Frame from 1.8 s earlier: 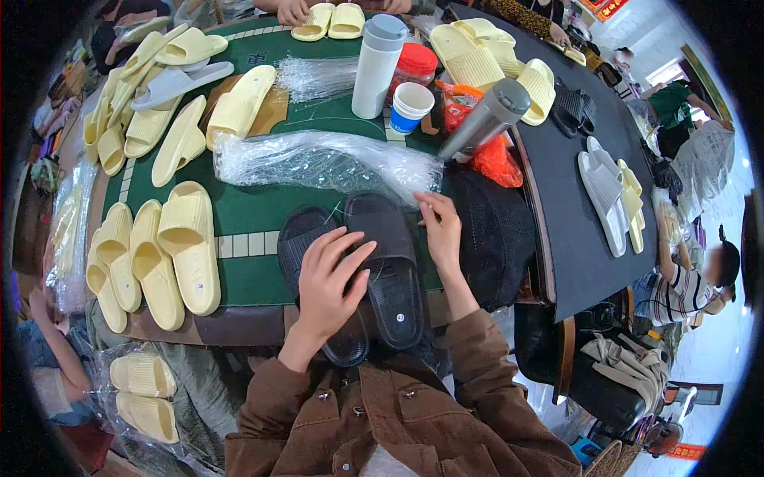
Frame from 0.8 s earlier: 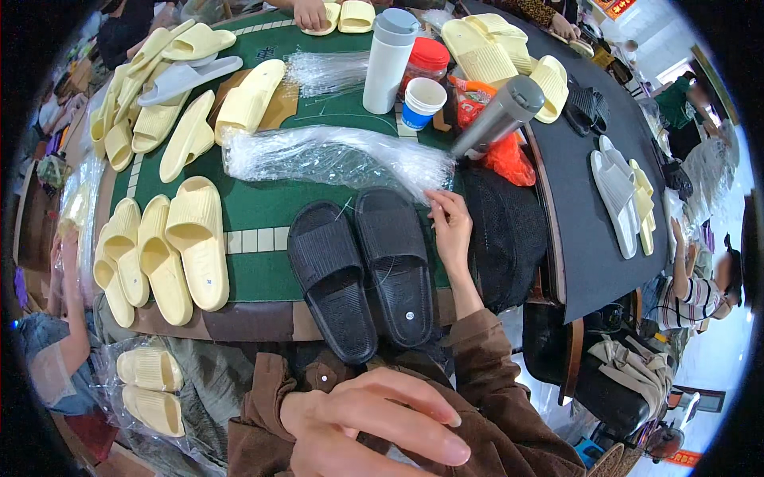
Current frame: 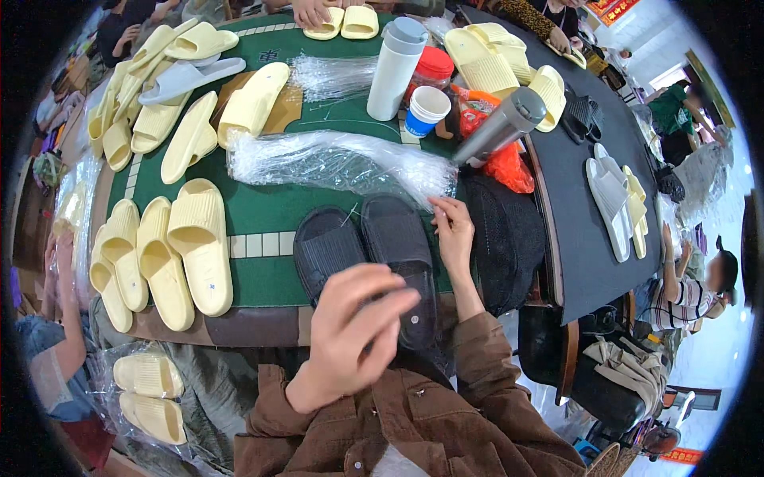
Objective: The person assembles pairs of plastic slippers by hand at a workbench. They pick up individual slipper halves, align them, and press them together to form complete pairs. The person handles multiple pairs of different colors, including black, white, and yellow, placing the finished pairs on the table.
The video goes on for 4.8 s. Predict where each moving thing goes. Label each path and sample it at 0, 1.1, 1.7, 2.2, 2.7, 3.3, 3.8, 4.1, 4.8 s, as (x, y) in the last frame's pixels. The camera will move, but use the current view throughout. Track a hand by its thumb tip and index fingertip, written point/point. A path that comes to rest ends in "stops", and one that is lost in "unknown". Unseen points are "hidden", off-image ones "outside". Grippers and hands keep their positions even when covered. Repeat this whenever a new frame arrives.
thin clear plastic tie: hidden (441, 199) (384, 285) (373, 305) (374, 311) (380, 330) (387, 297) (386, 290) (380, 269)
left hand: (391, 320)/(412, 295) (377, 291)/(385, 255) (365, 293)/(376, 269) (356, 334)/(376, 334) (366, 332)/(381, 323) (347, 313)/(344, 283) (385, 292)/(352, 270) (388, 285)/(356, 287) (398, 299)/(359, 283)
right hand: (438, 209)/(432, 199) (445, 208)/(438, 198) (396, 336)/(382, 336) (413, 304)/(394, 302) (386, 306)/(369, 304) (411, 291)/(421, 266) (405, 294)/(402, 284) (393, 284)/(390, 263) (372, 251)/(364, 213)

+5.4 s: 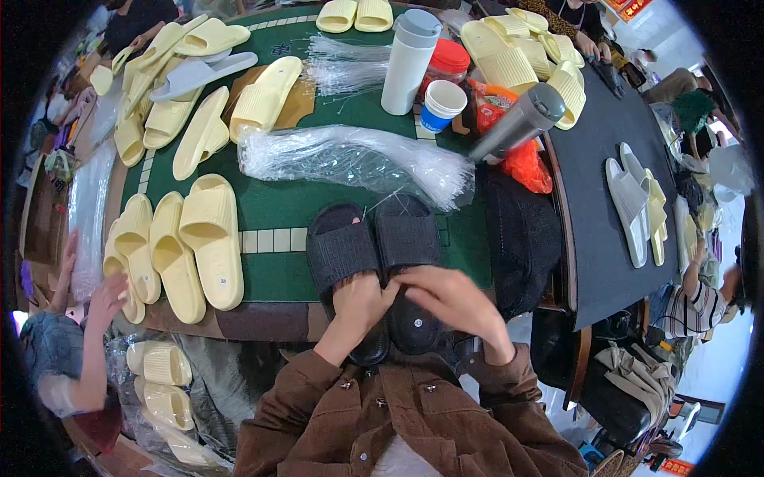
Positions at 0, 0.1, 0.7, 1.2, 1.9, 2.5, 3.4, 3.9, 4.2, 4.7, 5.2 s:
thin clear plastic tie: (398, 270) (400, 269) (395, 211) (386, 201) (368, 210) (373, 201) (371, 196) (369, 197) (367, 202) (362, 202) (358, 204)
left hand: (394, 277)/(370, 279) (396, 274)/(370, 281) (396, 276)/(370, 279) (397, 276)/(371, 275) (397, 275)/(371, 265) (380, 293)/(370, 286) (362, 205)/(368, 206) (361, 206)/(365, 208) (362, 210)/(363, 209) stops
right hand: (410, 292)/(402, 278) (426, 236)/(423, 237) (430, 178)/(421, 167) (404, 187)/(406, 176) (373, 200)/(372, 197) (382, 190)/(384, 187) (387, 190)/(379, 184) (381, 197)/(375, 192) (377, 202)/(375, 198) (364, 209)/(356, 193) (364, 209)/(356, 194)

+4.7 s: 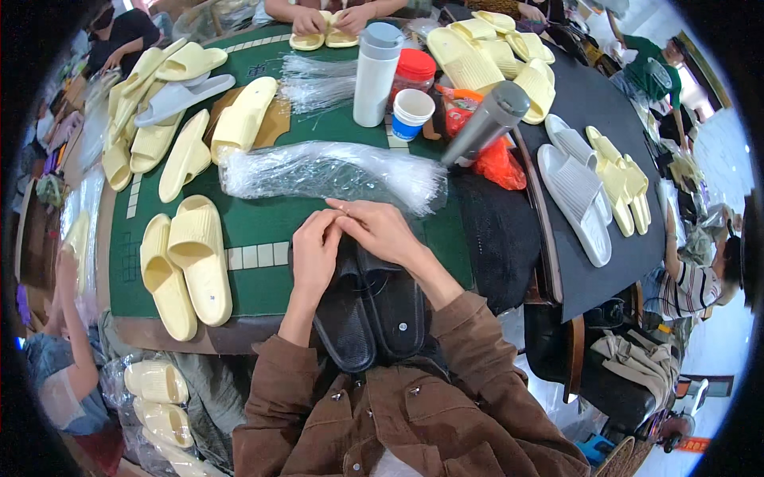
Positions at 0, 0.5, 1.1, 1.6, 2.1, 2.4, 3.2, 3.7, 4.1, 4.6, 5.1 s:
pair of black slippers: (362, 284) (362, 284) (362, 284) (362, 284) (362, 284) (362, 284) (217, 259) (175, 265) stops
pair of light grey slippers: (574, 188) (574, 188) (574, 188) (570, 179) (558, 220) (555, 247) (481, 271) (364, 270) (359, 271) (341, 274) (349, 284)
left hand: (338, 220)/(339, 214) (335, 221)/(336, 217) (340, 222)/(345, 213) (343, 222)/(348, 214) (337, 225)/(344, 215) (376, 302)/(385, 289) (216, 283)/(210, 265) (221, 275)/(211, 254) (341, 294)/(326, 257) (342, 271)/(333, 227) (358, 281)/(356, 244)
right hand: (340, 220)/(331, 206) (340, 221)/(331, 206) (621, 217)/(611, 208) (588, 171)/(588, 157) (581, 212)/(582, 202) (577, 248)/(582, 244) (500, 274)/(506, 246) (367, 283)/(372, 251) (413, 256)/(421, 224) (399, 281)/(402, 249) (451, 231)/(471, 184)

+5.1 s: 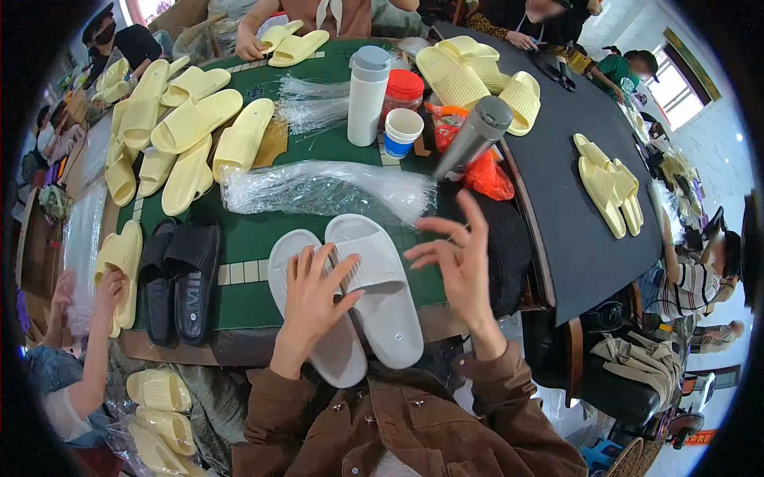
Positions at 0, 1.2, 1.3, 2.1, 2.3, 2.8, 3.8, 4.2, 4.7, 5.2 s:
thin clear plastic tie: hidden hidden hidden (418, 212) (412, 215) (428, 229) (480, 255) (449, 303) (361, 341) (359, 352)
left hand: (356, 293)/(353, 258) (363, 296)/(362, 261) (370, 298)/(370, 262) (376, 298)/(374, 262) (375, 299)/(374, 262) (377, 297)/(370, 257) (344, 316)/(349, 298) (315, 330)/(326, 322) (355, 365)/(368, 365) (358, 369)/(373, 369)
right hand: (441, 241)/(458, 195) (420, 224)/(416, 213) (419, 222)/(415, 213) (421, 218)/(418, 210) (417, 220)/(414, 212) (423, 236)/(431, 235) (478, 266)/(467, 256) (454, 297)/(451, 287) (375, 342)/(359, 326) (364, 351)/(352, 342)

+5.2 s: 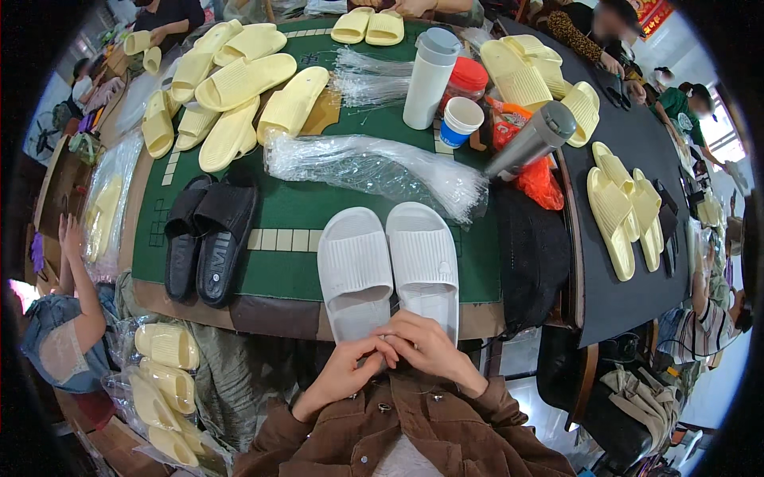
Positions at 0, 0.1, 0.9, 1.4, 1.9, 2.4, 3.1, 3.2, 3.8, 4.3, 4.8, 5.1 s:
thin clear plastic tie: (382, 339) (382, 340) (394, 327) (394, 309) (400, 300) (395, 291) (406, 234) (394, 225) (381, 225) (387, 214) (393, 211) (385, 207)
left hand: (378, 356)/(392, 358) (380, 357)/(392, 360) (376, 344)/(391, 336) (363, 333)/(361, 307) (406, 311)/(382, 283) (401, 294)/(385, 295) (405, 283)/(388, 287) (405, 281)/(388, 283) (406, 284)/(388, 285) (379, 263)/(377, 238) (389, 222)/(389, 210) (376, 212)/(380, 212)
right hand: (388, 339)/(377, 328) (389, 341)/(379, 333) (400, 322)/(395, 316) (436, 313)/(425, 302) (415, 287)/(416, 278) (395, 294)/(398, 280) (419, 223)/(423, 217) (397, 219)/(405, 210) (389, 219)/(393, 216) (395, 213)/(397, 209) stops

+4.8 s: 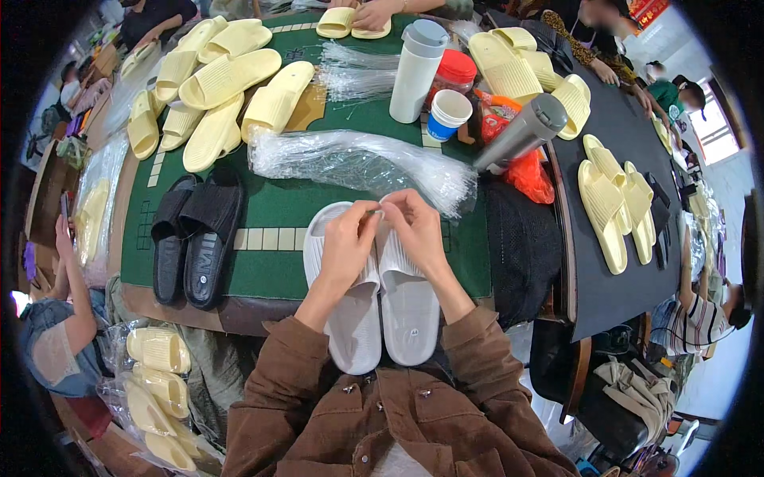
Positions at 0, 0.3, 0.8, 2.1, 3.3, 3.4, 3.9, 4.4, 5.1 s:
pair of light grey slippers: (376, 283) (376, 283) (376, 283) (376, 283) (376, 283) (376, 283) (376, 283) (374, 276) (225, 236)
pair of yellow slippers: hidden hidden hidden (606, 200) (592, 192) (589, 201) (574, 269) (577, 270) (480, 294)
left hand: (375, 218)/(375, 206) (362, 208)/(367, 209) (369, 214)/(368, 213) (366, 215)/(366, 195) (364, 218)/(368, 209) (361, 218)/(365, 209) (371, 271)/(384, 253) (385, 328)/(390, 305) (214, 273)/(211, 254)
right hand: (385, 207)/(385, 205) (387, 206)/(386, 202) (385, 211)/(382, 207) (395, 207)/(393, 204) (607, 185)/(610, 180) (603, 193)/(605, 188) (592, 273)/(596, 265) (589, 272)/(593, 254) (492, 293)/(498, 264)

